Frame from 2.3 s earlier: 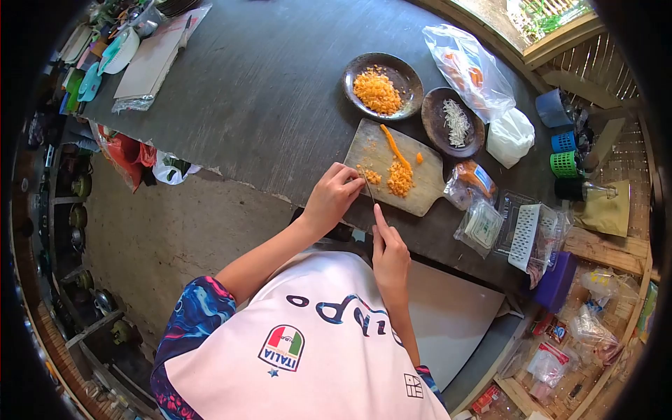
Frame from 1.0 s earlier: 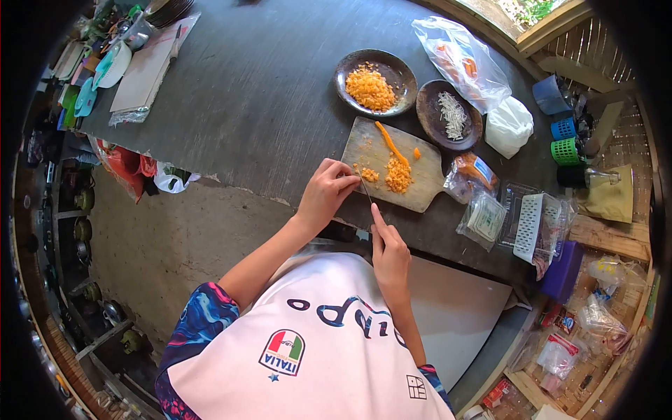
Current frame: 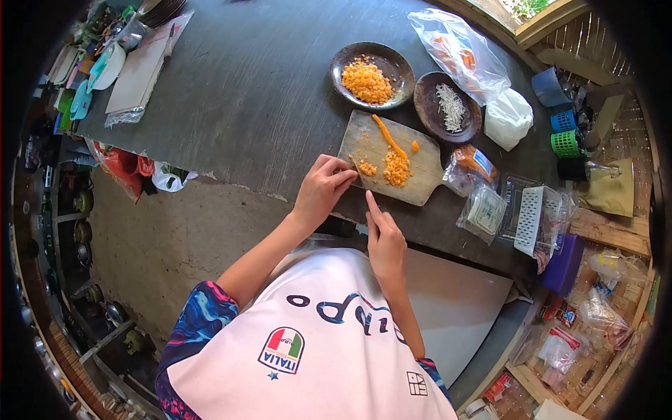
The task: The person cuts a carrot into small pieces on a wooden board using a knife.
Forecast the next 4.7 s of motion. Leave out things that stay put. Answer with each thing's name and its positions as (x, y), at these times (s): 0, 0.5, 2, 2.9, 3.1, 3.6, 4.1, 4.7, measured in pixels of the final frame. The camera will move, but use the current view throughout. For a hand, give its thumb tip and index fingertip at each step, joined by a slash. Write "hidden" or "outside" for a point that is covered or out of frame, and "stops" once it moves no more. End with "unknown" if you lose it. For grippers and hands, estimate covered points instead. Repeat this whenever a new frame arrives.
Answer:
small kitchen knife: (363, 184) (368, 196) (367, 196) (363, 189) (365, 194) (364, 194) (364, 194) (368, 198)

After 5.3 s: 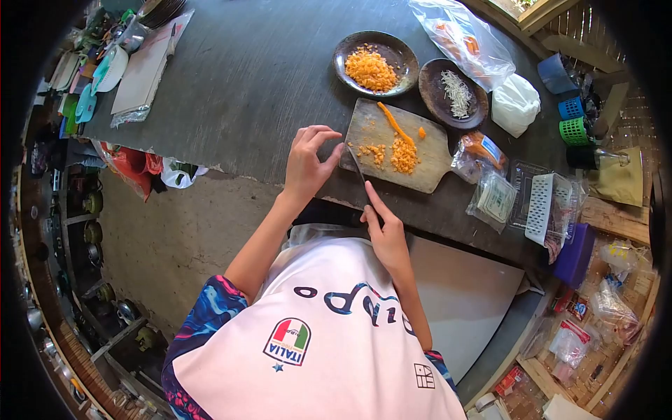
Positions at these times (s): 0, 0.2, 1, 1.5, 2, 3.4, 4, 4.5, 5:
small kitchen knife: (362, 175) (378, 173) (388, 177) (427, 192) (417, 187) (398, 188) (398, 186) (395, 178) (395, 171)
long thin carrot strip: (393, 122) (393, 122) (393, 122) (400, 131) (381, 135) hidden hidden hidden hidden
left hand: (339, 147)/(337, 137) (336, 148)/(334, 137) (364, 156)/(365, 142) (398, 132)/(403, 124) (391, 142)/(388, 136) (378, 165)/(387, 159) stops
right hand: (367, 210)/(371, 181) (375, 208)/(381, 178) (389, 210)/(396, 184) (420, 222)/(431, 203) (411, 213)/(421, 193) (397, 221)/(402, 195) (395, 217)/(399, 192) (392, 208)/(396, 183) (393, 205)/(398, 180)

